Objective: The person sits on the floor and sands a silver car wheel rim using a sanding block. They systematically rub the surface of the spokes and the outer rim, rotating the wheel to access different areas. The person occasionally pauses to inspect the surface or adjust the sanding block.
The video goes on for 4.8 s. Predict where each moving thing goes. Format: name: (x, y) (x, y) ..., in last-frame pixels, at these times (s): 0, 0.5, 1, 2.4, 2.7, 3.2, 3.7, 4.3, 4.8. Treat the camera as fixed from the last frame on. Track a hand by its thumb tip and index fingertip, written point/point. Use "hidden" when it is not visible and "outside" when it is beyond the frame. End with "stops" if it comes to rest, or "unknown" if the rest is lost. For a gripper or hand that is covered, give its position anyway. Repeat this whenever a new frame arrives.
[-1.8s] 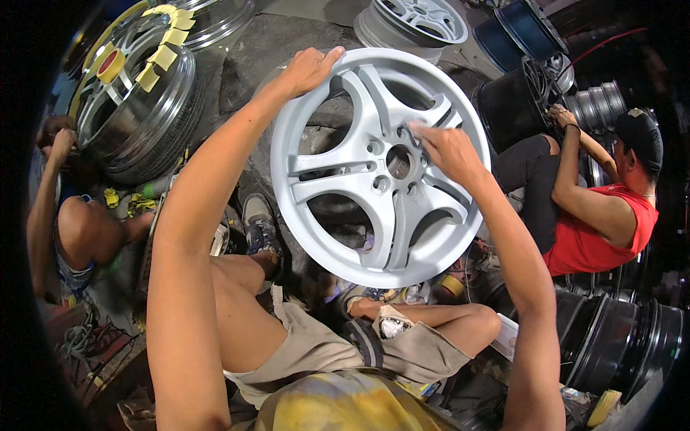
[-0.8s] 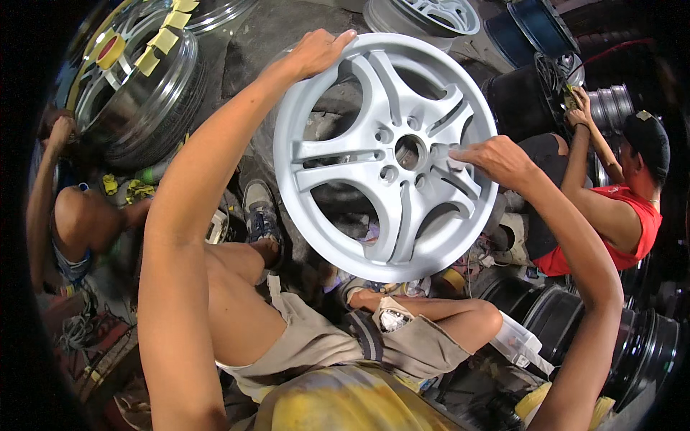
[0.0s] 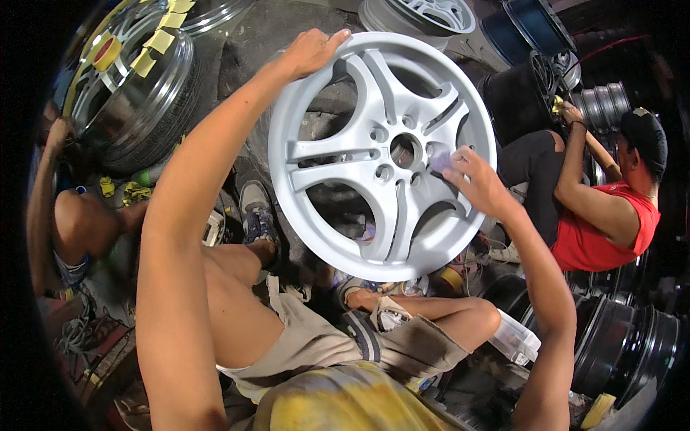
silver five-spoke wheel rim: (390, 154) (382, 150) (360, 130) (384, 155) (393, 153) stops
purple sandpaper piece: (440, 162) (437, 197) (546, 283) hidden hidden hidden hidden hidden hidden
yellow-backed worn sandpaper piece: hidden hidden hidden hidden hidden (441, 253) (441, 256) (415, 269) (409, 272)
left hand: (346, 34)/(323, 58) (343, 32)/(319, 56) (312, 26)/(295, 26) (348, 294)/(344, 276) (354, 292)/(345, 280) (370, 299)/(363, 284) (371, 312)/(364, 302) (328, 239)/(320, 231) (305, 237)/(303, 225)
right hand: (448, 178)/(447, 171) (443, 214)/(437, 195) (530, 290)/(530, 282) (383, 271)/(387, 266) (407, 254)/(414, 248) (445, 259)/(443, 264) (448, 268)/(449, 265) (426, 276)/(430, 272) (420, 281)/(424, 273)

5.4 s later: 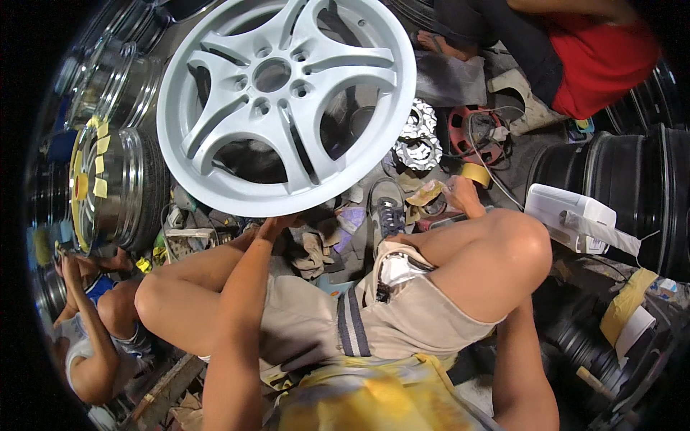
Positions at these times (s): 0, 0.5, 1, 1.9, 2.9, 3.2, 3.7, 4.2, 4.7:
yellow-backed worn sandpaper piece: (426, 193) (424, 195) (484, 215) hidden hidden hidden hidden hidden hidden
grey sandpaper sheet: hidden (277, 249) (257, 249) (257, 234) (317, 114) (280, 145) (301, 122) (306, 98) (300, 78)
left hand: (291, 220)/(296, 208) (253, 250)/(259, 241) (235, 245)/(241, 241) (222, 234)/(216, 231) (224, 139)/(225, 126) (267, 129)/(262, 132) (273, 110)/(274, 128) (264, 91)/(273, 109) (274, 94)/(275, 108)
right hand: (448, 191)/(450, 188) (444, 184)/(445, 186) (508, 236)/(499, 234) (532, 251)/(528, 239) (323, 100)/(327, 87) (285, 117)/(286, 97) (307, 143)/(316, 139) (308, 125)/(320, 112) (311, 116)/(319, 100)

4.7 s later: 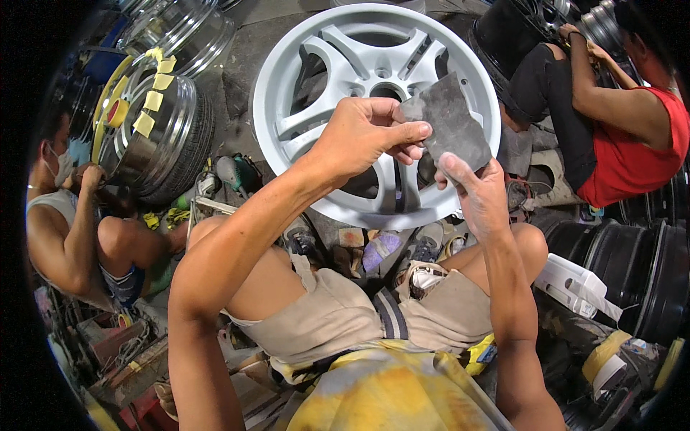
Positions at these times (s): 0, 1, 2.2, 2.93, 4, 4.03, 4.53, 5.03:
grey sandpaper sheet: (446, 125) (438, 143) (412, 182) (411, 183) (411, 145) (407, 148) (441, 154) (384, 262)
left hand: (429, 130)/(416, 138) (407, 105)/(404, 142) (403, 171)/(378, 183) (413, 157)/(407, 165) (391, 127)/(386, 134) (390, 126)/(387, 132) (405, 134)/(401, 139) (253, 54)/(262, 55)
right hand: (442, 159)/(445, 146) (443, 167)/(447, 145) (433, 166)/(424, 173) (433, 169)/(427, 174) (437, 181)/(425, 151) (433, 182)/(422, 153) (447, 168)/(432, 144) (403, 259)/(380, 236)

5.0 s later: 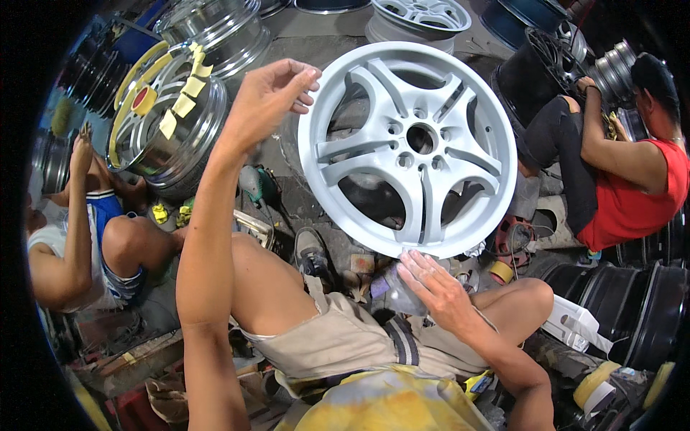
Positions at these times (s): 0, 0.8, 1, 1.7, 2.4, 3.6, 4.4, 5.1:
grey sandpaper sheet: (403, 289) (299, 206) (394, 287) (450, 267) (404, 288) (476, 99) (435, 69) (440, 72)
left hand: (317, 74)/(321, 76) (291, 86)/(294, 91) (282, 89)/(288, 95) (389, 283)/(388, 255) (365, 267)/(362, 241) (331, 87)/(322, 102) stops
right hand: (421, 287)/(403, 264) (317, 209)/(304, 177) (409, 280)/(397, 254) (467, 274)/(466, 244) (425, 288)/(421, 258) (482, 117)/(477, 84) (456, 91)/(441, 60) (454, 85)/(440, 59)

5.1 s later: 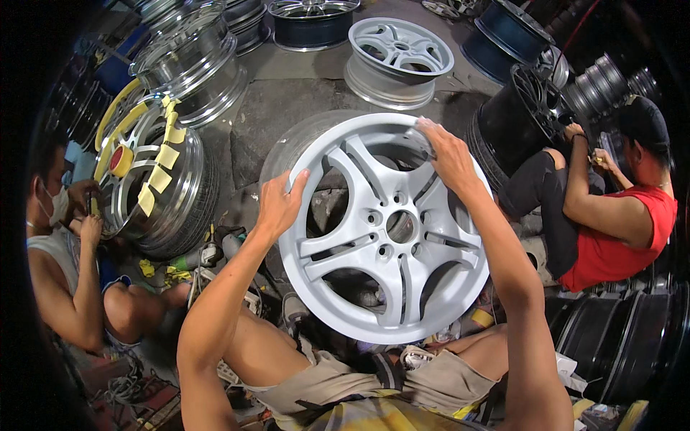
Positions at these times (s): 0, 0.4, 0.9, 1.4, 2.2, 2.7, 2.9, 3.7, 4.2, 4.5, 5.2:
grey sandpaper sheet: (422, 138) (443, 149) (391, 136) (309, 165) (336, 301) (345, 311) (324, 315) (280, 262) (276, 230) (292, 206) (450, 321)
left hand: (307, 171)/(300, 176) (307, 169)/(302, 177) (287, 165)/(297, 196) (274, 160)/(303, 175) (263, 153)/(288, 170) (267, 157)/(287, 177) (250, 156)/(274, 173) (253, 162)/(272, 179) (251, 165)/(270, 182) (286, 167)/(293, 181) (294, 205)/(279, 181)
right hand: (435, 151)/(422, 124) (451, 165)/(435, 133) (402, 153)/(392, 120) (325, 177)/(318, 145) (343, 314)/(329, 292) (356, 326)/(336, 300) (339, 323)/(319, 294) (295, 279)/(291, 242) (284, 243)/(285, 225) (302, 219)/(307, 219) (459, 325)/(443, 317)

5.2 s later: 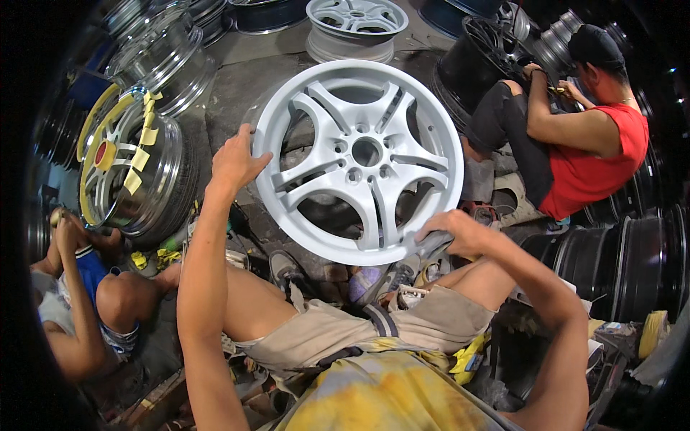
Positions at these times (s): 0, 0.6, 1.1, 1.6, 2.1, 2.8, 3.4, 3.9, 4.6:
grey sandpaper sheet: (431, 244) (454, 228) (441, 244) (478, 187) (493, 203) (473, 203) (476, 201) (472, 198) (469, 210)
left hand: (266, 153)/(250, 135) (343, 272)/(332, 260) (338, 272)/(319, 258) (373, 270)/(360, 265) (459, 202)/(453, 210) (452, 207)/(446, 225) (411, 242)/(397, 245) (399, 256)/(388, 254) (398, 256)/(392, 252)
right hand: (441, 247)/(422, 239) (465, 224)/(445, 216) (458, 240)/(435, 232) (485, 201)/(477, 183) (488, 206)/(485, 194) (477, 211)/(477, 193) (468, 195)/(477, 193) (460, 187)/(478, 188) (455, 201)/(471, 202)

